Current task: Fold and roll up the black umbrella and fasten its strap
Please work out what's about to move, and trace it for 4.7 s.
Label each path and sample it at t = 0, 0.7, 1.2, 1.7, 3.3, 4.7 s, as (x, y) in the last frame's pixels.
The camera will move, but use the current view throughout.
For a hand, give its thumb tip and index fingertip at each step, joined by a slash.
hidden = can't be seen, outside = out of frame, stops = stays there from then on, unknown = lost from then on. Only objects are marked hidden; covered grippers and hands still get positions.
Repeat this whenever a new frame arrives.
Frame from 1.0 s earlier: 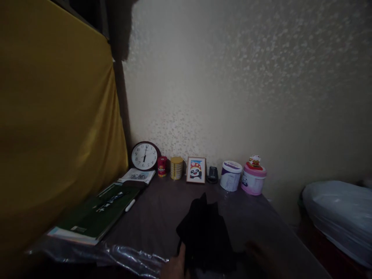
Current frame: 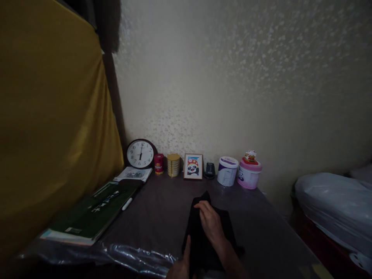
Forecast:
black folding umbrella: (205, 235) (205, 233) (202, 230) (201, 233) (199, 226) (198, 227)
right hand: (202, 210)/(194, 209) (189, 212)/(185, 209) (196, 223)/(191, 221) (201, 197)/(198, 194) (219, 242)/(215, 226) (212, 206)/(216, 194)

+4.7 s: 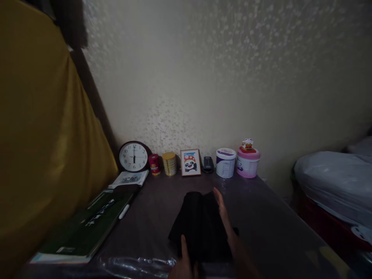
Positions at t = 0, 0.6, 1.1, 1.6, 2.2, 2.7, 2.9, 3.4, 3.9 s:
left hand: (191, 264)/(180, 237) (190, 268)/(181, 237) (191, 267)/(180, 237) (190, 270)/(191, 236) (185, 268)/(187, 239) (184, 270)/(185, 241) (185, 268)/(184, 241) (183, 263)/(182, 249) (191, 243)/(186, 227)
right hand: (213, 203)/(216, 189) (202, 199)/(197, 200) (184, 206)/(179, 206) (183, 205)/(181, 203) (191, 224)/(186, 223) (192, 197)/(189, 192) (184, 210)/(181, 207) (181, 246)/(176, 250) (211, 248)/(204, 245)

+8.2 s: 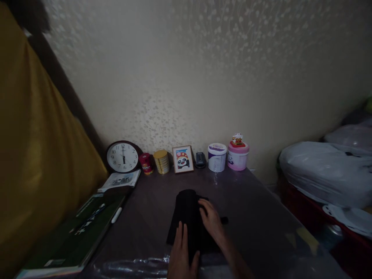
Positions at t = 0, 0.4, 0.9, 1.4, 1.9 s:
left hand: (193, 250)/(185, 227) (189, 255)/(183, 228) (187, 257)/(182, 228) (188, 259)/(182, 229) (187, 259)/(183, 234)
right hand: (202, 209)/(197, 203) (214, 210)/(212, 206) (210, 211)/(209, 211) (203, 204)/(200, 200) (183, 205)/(184, 197)

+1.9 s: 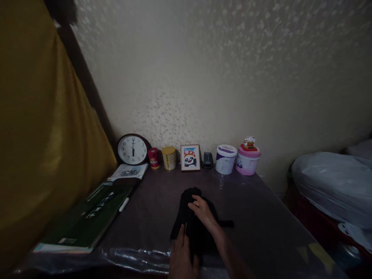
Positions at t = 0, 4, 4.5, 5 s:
black folding umbrella: (196, 221) (206, 227) stops
right hand: (190, 203)/(190, 196) (233, 219)/(228, 215) (219, 216)/(217, 209) (184, 216)/(185, 203)

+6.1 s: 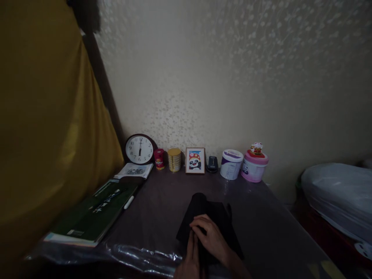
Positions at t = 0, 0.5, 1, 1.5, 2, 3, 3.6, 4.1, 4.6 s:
left hand: (194, 267)/(196, 235) (192, 267)/(196, 236) (193, 266)/(195, 238) (196, 263)/(194, 236) (195, 263)/(194, 236) (194, 260)/(192, 236) (192, 262)/(190, 241) (191, 263)/(191, 245) (192, 273)/(185, 246)
right hand: (193, 226)/(187, 228) (194, 202)/(188, 202) (187, 227)/(182, 238) (237, 228)/(233, 223) (237, 228)/(227, 223) (213, 215)/(208, 206) (203, 203)/(199, 196) (193, 202)/(191, 195) (191, 205)/(191, 197)

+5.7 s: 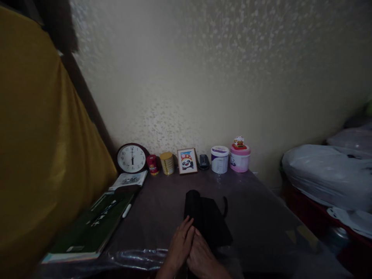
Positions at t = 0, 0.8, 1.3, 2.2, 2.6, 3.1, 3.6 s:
left hand: (193, 228)/(193, 220) (199, 252)/(188, 223) (198, 250)/(188, 223) (194, 259)/(187, 223) (194, 258)/(189, 230) (194, 259)/(191, 239) (196, 254)/(189, 232)
right hand: (181, 251)/(174, 241) (224, 216)/(220, 213) (221, 217)/(214, 215) (202, 201)/(201, 194) (198, 196)/(197, 190) (191, 199)/(190, 192) (185, 214)/(182, 207)

